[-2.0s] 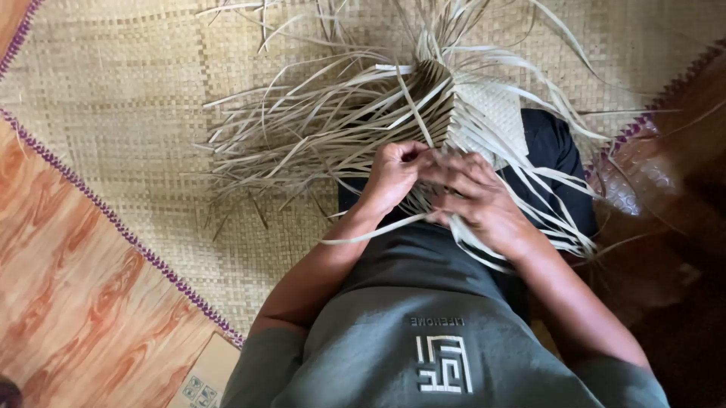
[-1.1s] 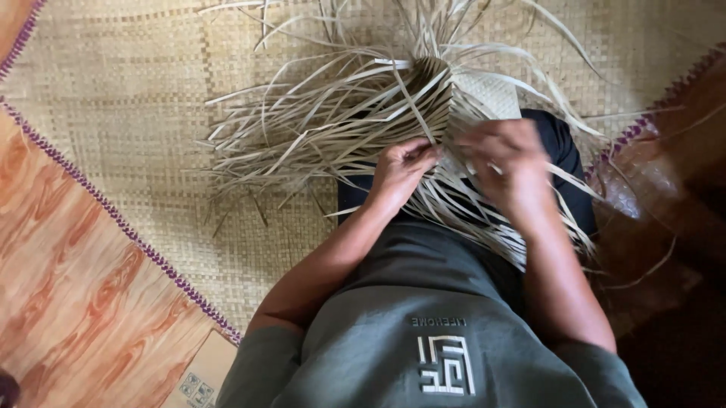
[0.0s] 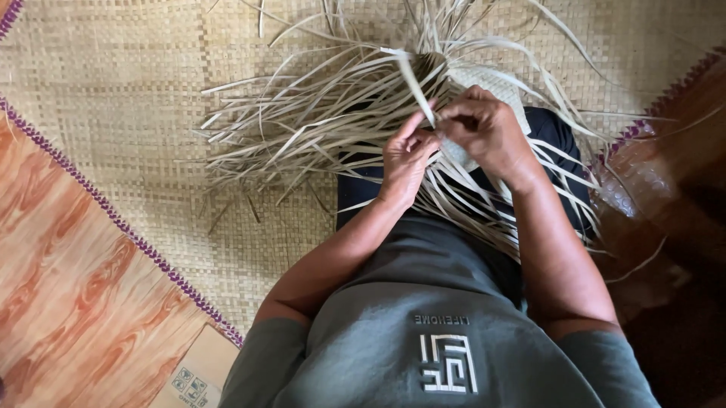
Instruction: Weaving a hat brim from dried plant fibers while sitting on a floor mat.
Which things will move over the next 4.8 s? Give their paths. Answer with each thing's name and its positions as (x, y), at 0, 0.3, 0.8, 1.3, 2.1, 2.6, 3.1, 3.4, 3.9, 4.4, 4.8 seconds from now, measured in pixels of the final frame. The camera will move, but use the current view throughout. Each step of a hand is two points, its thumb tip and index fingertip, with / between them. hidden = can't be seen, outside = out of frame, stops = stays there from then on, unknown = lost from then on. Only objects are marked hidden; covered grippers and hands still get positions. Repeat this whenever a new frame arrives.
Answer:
partly woven straw hat with loose fibers: (456, 100) (466, 98) (478, 112) (469, 120) (446, 125) (445, 128) (443, 130) (444, 107) (451, 96) (462, 120) (459, 119)
left hand: (442, 136)/(429, 104) (439, 136)/(433, 109) (442, 143)/(437, 105) (442, 149)/(427, 107) (401, 171)/(402, 149) (407, 162)/(411, 157) (423, 157)/(423, 152) (418, 161)/(419, 159) (418, 164)/(422, 161) (423, 166)/(427, 167) (422, 163)/(428, 164)
right hand: (443, 130)/(438, 123) (407, 154)/(401, 149) (392, 177)/(401, 160) (290, 246)/(277, 239) (426, 99)/(438, 122) (417, 100)/(437, 127) (415, 98)/(431, 126) (437, 131)/(434, 122) (418, 138)/(410, 131) (423, 195)/(416, 195) (433, 188)/(442, 175)

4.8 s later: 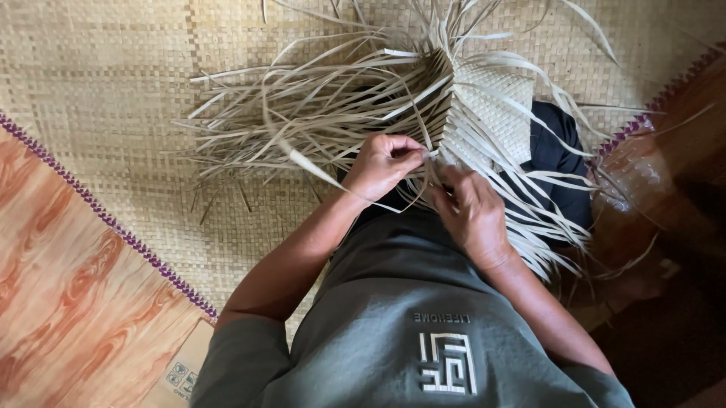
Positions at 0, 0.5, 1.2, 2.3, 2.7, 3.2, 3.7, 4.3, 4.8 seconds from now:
partly woven straw hat with loose fibers: (463, 116) (465, 101) (463, 115) (458, 115) (465, 113) (463, 111) (465, 97) (464, 122) (461, 117)
left hand: (422, 160)/(428, 160) (427, 150)/(431, 151) (433, 151)/(436, 148) (427, 150)/(433, 148) (434, 141)/(437, 150) (438, 142)/(434, 155) (439, 148)/(440, 155) (433, 158)/(435, 159) (429, 150)/(428, 154)
right hand: (434, 186)/(444, 173) (449, 120)/(431, 115) (445, 37)/(432, 49) (426, 107)/(420, 110) (428, 182)/(425, 186) (461, 162)/(466, 157) (457, 115)/(457, 124) outside/(577, 4) (473, 231)/(483, 199)

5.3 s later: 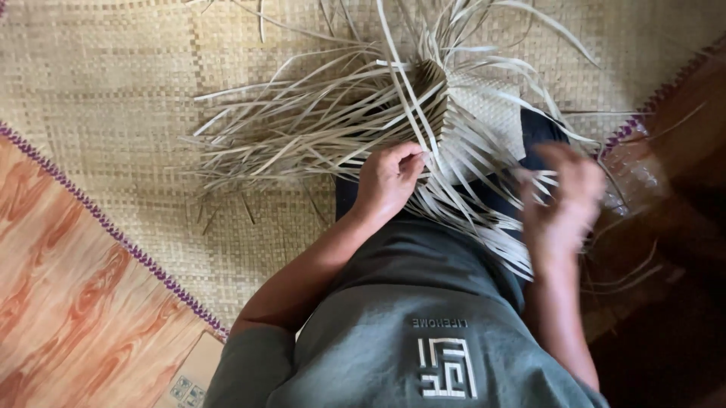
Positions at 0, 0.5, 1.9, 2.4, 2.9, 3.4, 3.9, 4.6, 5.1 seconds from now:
partly woven straw hat with loose fibers: (458, 125) (452, 117) (451, 117) (450, 114) (455, 112) (452, 123) (454, 118) (453, 119) (448, 109)
left hand: (424, 160)/(423, 156) (420, 167)/(420, 161) (435, 155)/(427, 151) (433, 155)/(426, 135) (422, 151)/(411, 107) (423, 150)/(408, 121) (424, 155)/(413, 143) (415, 133)/(407, 117) (415, 154)/(421, 158)
right hand: (525, 175)/(538, 149) (426, 178)/(439, 175) (424, 178)/(430, 180) (431, 152)/(430, 144) (425, 153)/(421, 144) (321, 238)/(318, 242) (373, 124)/(369, 132) (475, 136)/(484, 106) (430, 152)/(421, 153)

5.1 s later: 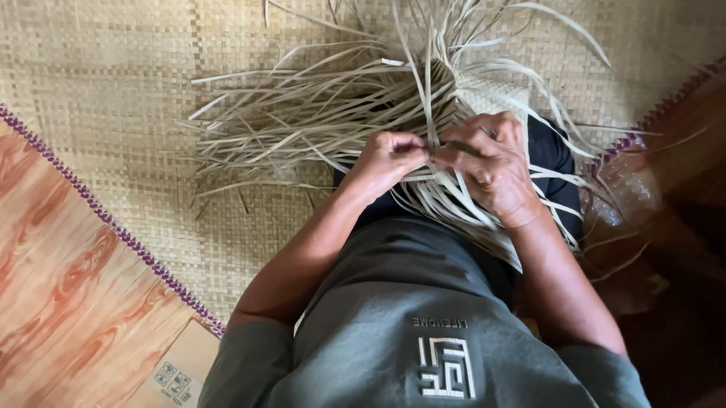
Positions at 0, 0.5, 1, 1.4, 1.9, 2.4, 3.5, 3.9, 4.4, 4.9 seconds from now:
partly woven straw hat with loose fibers: (459, 111) (461, 109) (465, 112) (470, 109) (467, 115) (468, 118) (469, 117) (472, 121) (472, 111) (464, 128)
left hand: (422, 155)/(428, 160) (413, 158)/(429, 159) (434, 162)/(440, 157) (434, 158)/(436, 155) (435, 157)/(435, 151) (434, 158)/(433, 151) (438, 153)/(441, 144) (436, 146)/(438, 153) (437, 155)/(437, 165) (437, 163)/(437, 168)
right hand: (440, 155)/(430, 154) (439, 149)/(432, 142) (445, 149)/(438, 143) (456, 148)/(437, 146) (451, 128)/(443, 118) (450, 154)/(432, 131) (442, 146)/(447, 145) (460, 183)/(453, 184) (433, 128)/(424, 134) (563, 6)/(555, 48)

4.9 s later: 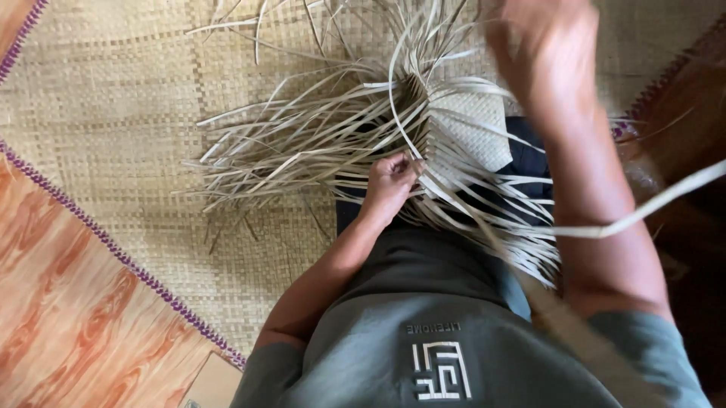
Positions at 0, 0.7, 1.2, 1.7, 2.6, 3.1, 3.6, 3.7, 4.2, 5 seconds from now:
partly woven straw hat with loose fibers: (445, 130) (443, 132) (444, 133) (452, 124) (429, 127) (434, 121) (447, 129) (448, 129) (449, 123) (447, 121)
left hand: (423, 166)/(424, 171) (295, 60)/(297, 66) (429, 157)/(425, 158) (433, 165)/(432, 164) (425, 165)/(413, 152) (428, 162)/(409, 130) (428, 159)/(410, 132) (428, 166)/(403, 127) (440, 163)/(421, 137) (420, 195)/(416, 186)
right hand: (512, 9)/(510, 48) (441, 233)/(434, 217) (438, 232)/(429, 220) (649, 289)/(673, 283) (425, 164)/(419, 156) (414, 161)/(414, 156) (316, 313)/(315, 310) (339, 252)/(340, 240) (381, 156)/(376, 141) (465, 150)/(458, 144)

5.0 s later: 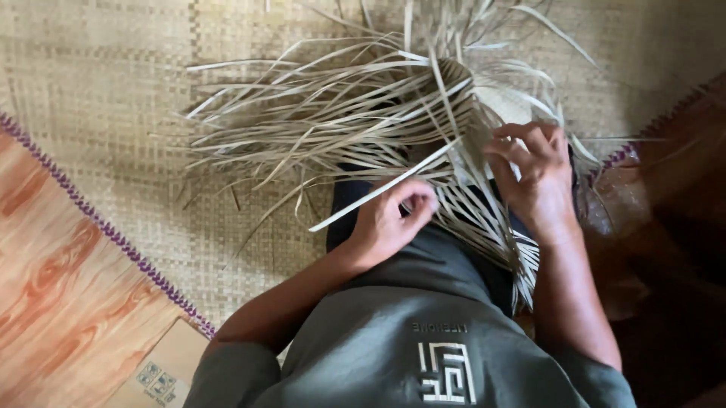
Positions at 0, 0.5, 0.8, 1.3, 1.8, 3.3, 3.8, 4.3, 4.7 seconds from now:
partly woven straw hat with loose fibers: (476, 122) (462, 117) (460, 115) (462, 117) (456, 109) (464, 114) stops
left hand: (436, 196)/(435, 187) (431, 151)/(427, 154) (420, 168)/(428, 161) (423, 158)/(412, 152) (422, 136)/(424, 144) (424, 159)/(427, 159) (429, 148)/(429, 145) (431, 148)/(432, 150) (436, 150)/(428, 141)
right hand: (489, 155)/(484, 148) (460, 160)/(457, 140) (447, 158)/(436, 147) (468, 159)/(461, 129) (437, 150)/(435, 136) (441, 155)/(420, 145) (436, 132)/(430, 125) (437, 136)/(434, 134) (436, 136)/(436, 144)

